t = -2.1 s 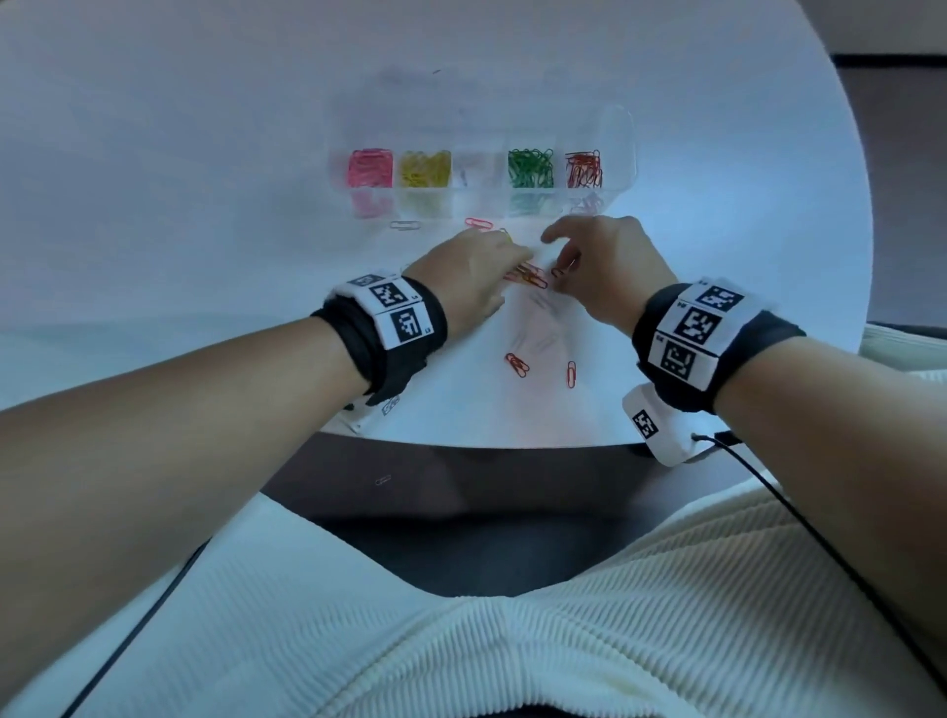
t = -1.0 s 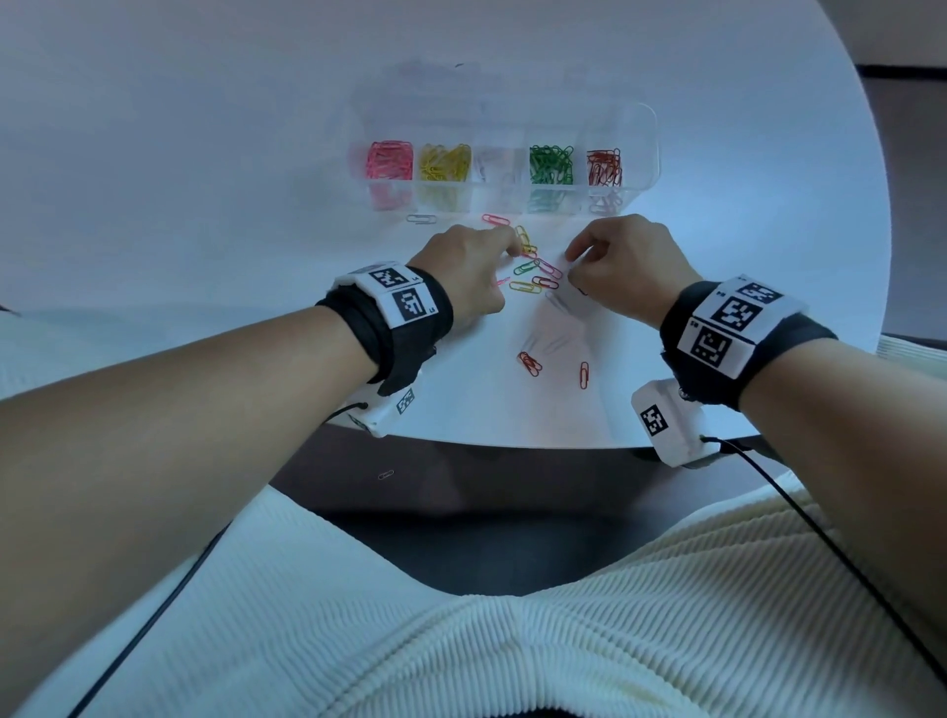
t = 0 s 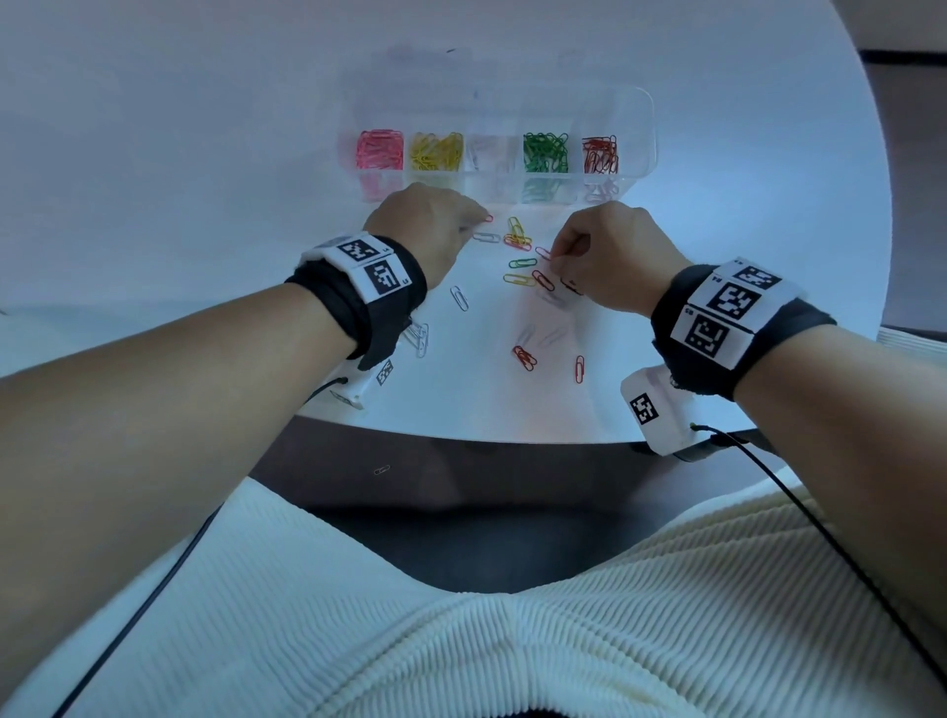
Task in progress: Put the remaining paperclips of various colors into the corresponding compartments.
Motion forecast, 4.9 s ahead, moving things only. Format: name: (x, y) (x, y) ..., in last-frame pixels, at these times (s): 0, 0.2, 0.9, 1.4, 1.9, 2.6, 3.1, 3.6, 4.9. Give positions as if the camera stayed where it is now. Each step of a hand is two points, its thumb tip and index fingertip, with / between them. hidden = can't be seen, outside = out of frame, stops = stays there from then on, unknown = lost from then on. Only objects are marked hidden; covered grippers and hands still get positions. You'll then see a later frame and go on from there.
pink paperclip: (487, 218) (470, 235) hidden hidden hidden hidden hidden hidden hidden
left hand: (470, 218)/(483, 212) (463, 224)/(464, 228) (455, 224)/(438, 238) (432, 200)/(434, 217) (441, 223)/(456, 240) (279, 90)/(336, 74) (329, 91)/(354, 94) (364, 78)/(378, 52) (540, 264)/(556, 260)
right hand: (561, 258)/(554, 264) (556, 258)/(522, 248) (529, 237)/(549, 249) (521, 246)/(528, 244) (536, 250)/(564, 259) (442, 136)/(421, 142) (368, 17)/(389, 131) (572, 43)/(536, 86) (608, 304)/(595, 300)

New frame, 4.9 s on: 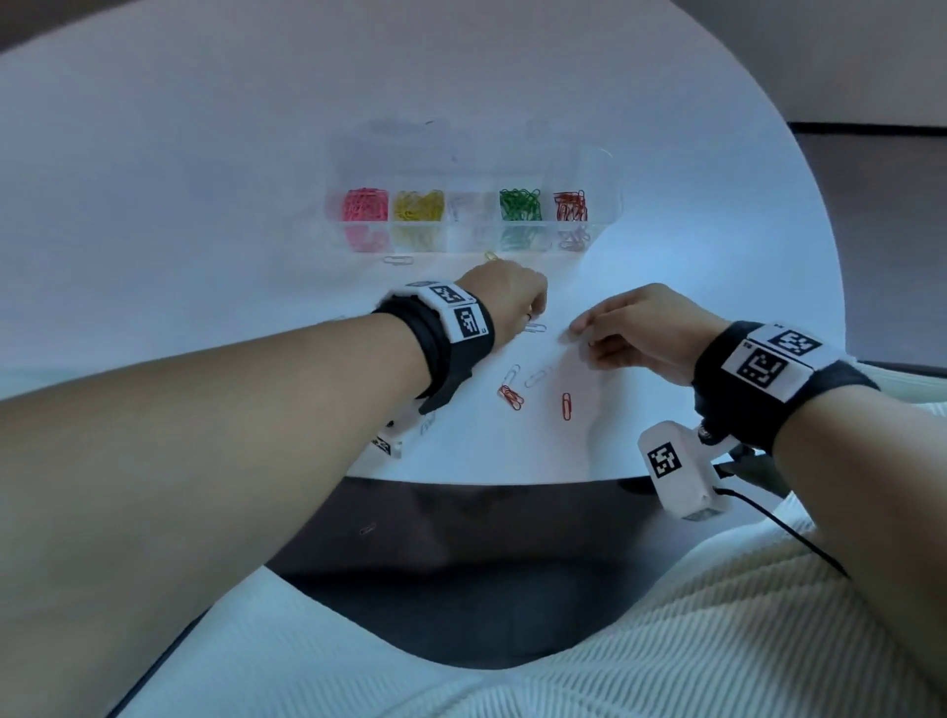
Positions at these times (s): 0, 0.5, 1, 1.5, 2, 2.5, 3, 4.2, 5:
red paperclip: (567, 406) (567, 406) (566, 393) (565, 380) hidden hidden hidden hidden hidden
pair of red paperclips: (511, 397) (511, 397) (517, 400) (498, 391) (481, 382) (490, 368) (477, 376) hidden hidden
left hand: (522, 305)/(537, 301) (489, 271)/(516, 280) (518, 401)/(520, 390) (509, 401)/(507, 397) (498, 384)/(503, 382) (490, 383)/(487, 363) (476, 377)/(481, 358) (524, 208)/(548, 223) (567, 169)/(580, 144)
right hand: (589, 341)/(577, 337) (630, 330)/(625, 327) (556, 413)/(586, 398) (563, 378)/(579, 383) (563, 374)/(583, 381) (552, 360)/(586, 353) (532, 379)/(562, 374) (625, 141)/(608, 160) (575, 265)/(560, 271)

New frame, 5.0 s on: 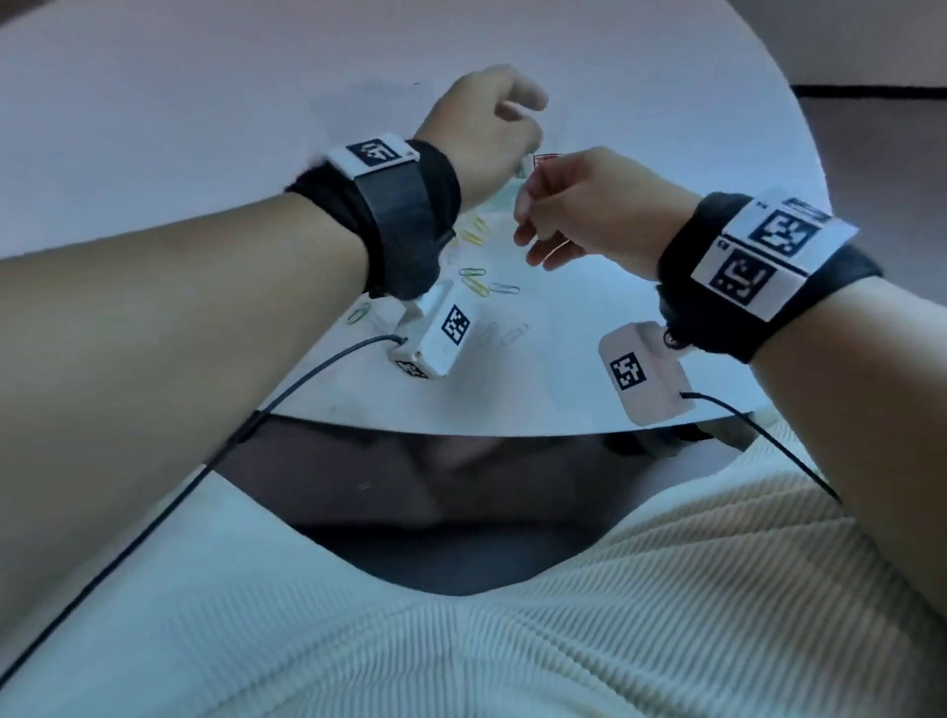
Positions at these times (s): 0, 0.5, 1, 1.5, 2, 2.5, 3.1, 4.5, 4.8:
left hand: (531, 122)/(547, 97) (382, 311)/(395, 299) (392, 343)/(407, 331) (390, 297)/(403, 295) (390, 271)/(382, 263) (345, 178)/(310, 197) (351, 336)/(327, 334) (335, 211)/(349, 229) (320, 255)/(327, 255)
right hand: (539, 219)/(522, 224) (495, 348)/(503, 318) (507, 335)/(505, 326) (522, 326)/(506, 329) (478, 322)/(476, 323) (485, 324)/(496, 323) (457, 347)/(474, 337) (403, 352)/(388, 345) (407, 347)/(430, 351)

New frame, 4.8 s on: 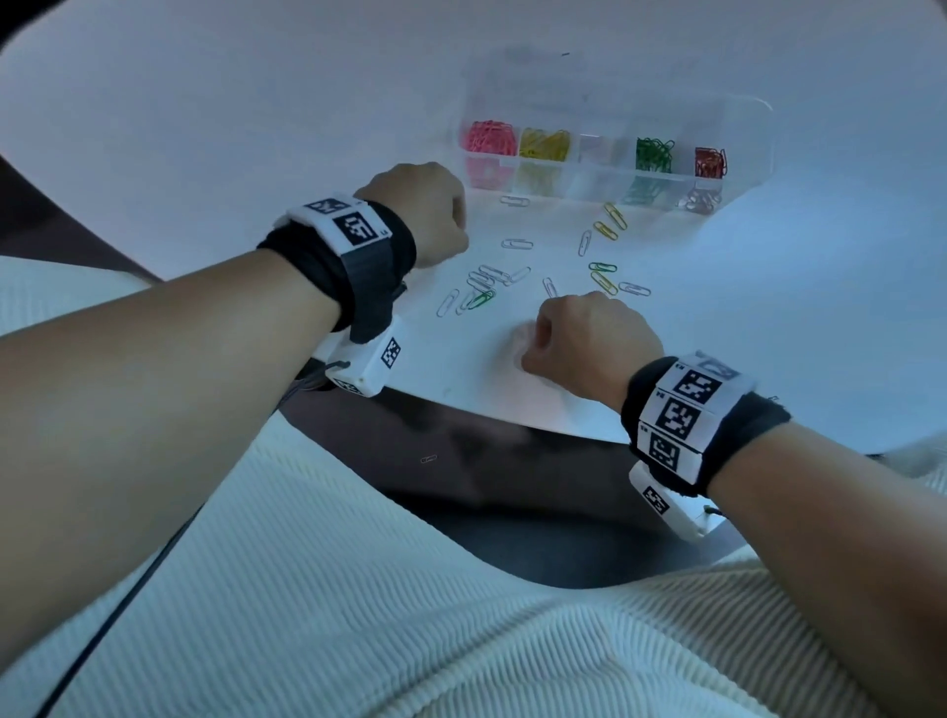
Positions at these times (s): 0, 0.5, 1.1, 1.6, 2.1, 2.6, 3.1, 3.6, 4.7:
left hand: (459, 232)/(462, 232) (459, 256)/(453, 256) (508, 190)/(508, 185) (550, 131)/(539, 153) (624, 36)/(619, 64) (647, 29)/(628, 97) (512, 207)/(525, 205) (474, 255)/(455, 244) (458, 266)/(472, 257)
right hand: (532, 338)/(551, 344) (610, 261)/(643, 265) (765, 153)/(786, 178) (673, 51)/(647, 46) (644, 69)/(616, 87) outside/(695, 17) (568, 252)/(570, 252) (551, 277)/(544, 271) (529, 264)/(526, 261)

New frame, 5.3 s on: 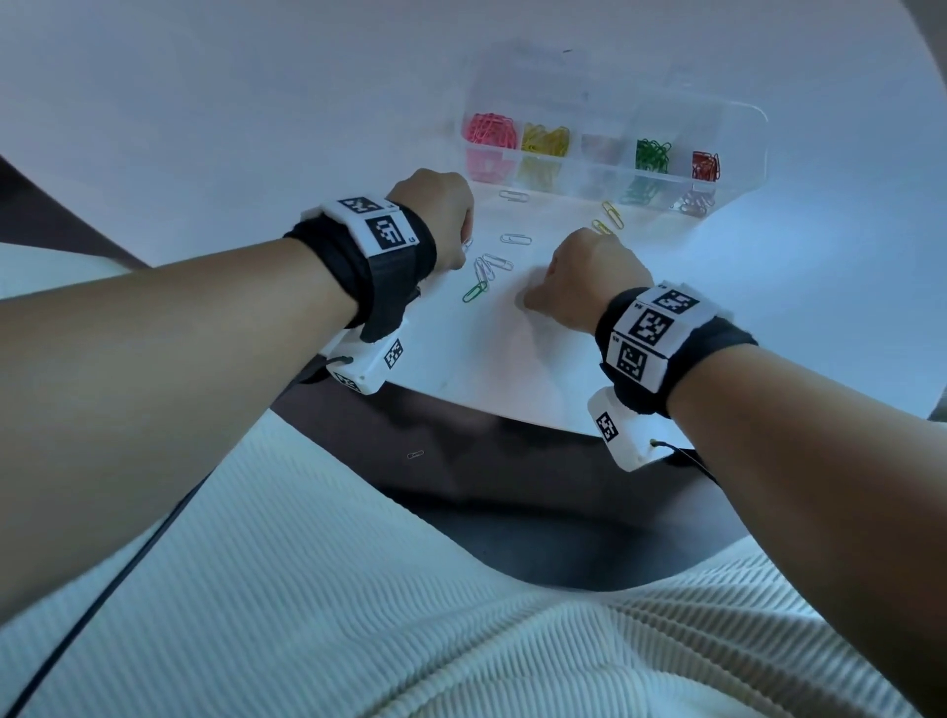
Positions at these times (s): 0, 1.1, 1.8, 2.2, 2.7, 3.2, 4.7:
left hand: (458, 251)/(466, 242) (477, 230)/(480, 238) (496, 250)/(471, 249) (513, 249)/(470, 236) (493, 250)/(465, 246) (552, 81)/(527, 111) (479, 251)/(494, 238)
right hand: (521, 295)/(556, 289) (515, 233)/(515, 224) (569, 261)/(571, 273) (596, 238)/(588, 260) (630, 233)/(639, 238) (678, 82)/(654, 73) (577, 236)/(573, 232)

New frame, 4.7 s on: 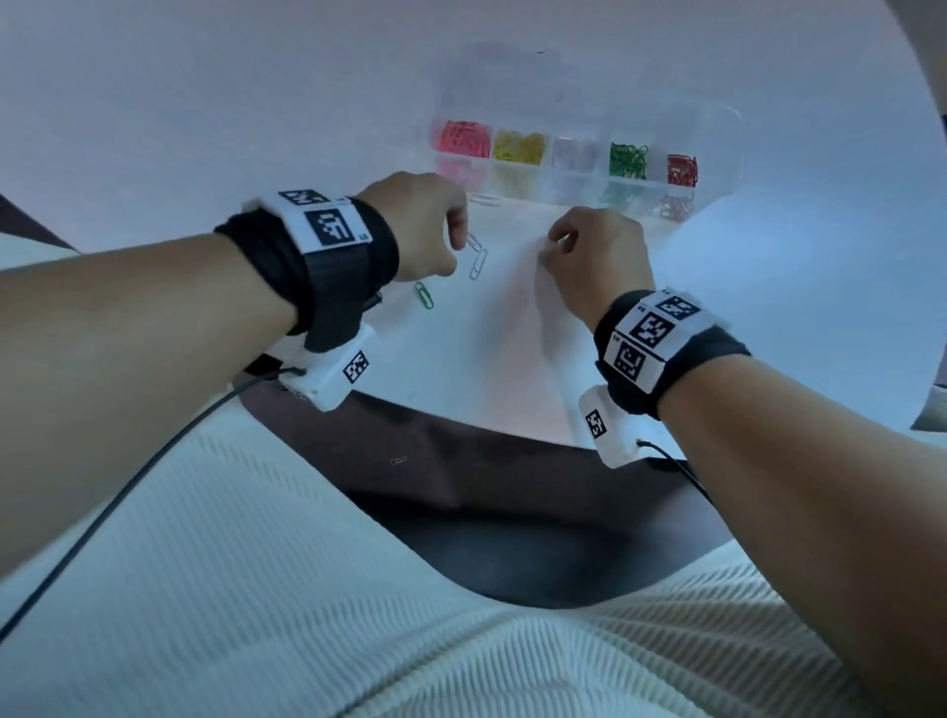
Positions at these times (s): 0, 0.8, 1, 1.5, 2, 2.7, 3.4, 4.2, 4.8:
white paperclip: (484, 200) (484, 200) (484, 200) (484, 200) (497, 233) hidden hidden hidden hidden
left hand: (446, 258)/(461, 245) (460, 248)/(477, 234) (460, 258)/(468, 243) (496, 240)/(465, 243) (485, 253)/(459, 261) (518, 240)/(509, 252) (558, 85)/(562, 95) (581, 304)/(579, 313) (549, 317)/(561, 314)
right hand: (550, 242)/(547, 238) (564, 255)/(561, 245) (556, 263)/(549, 257) (531, 208)/(505, 205) (508, 226)/(508, 233) (531, 283)/(554, 298) (608, 43)/(604, 74) (593, 232)/(579, 221) (583, 255)/(573, 234)

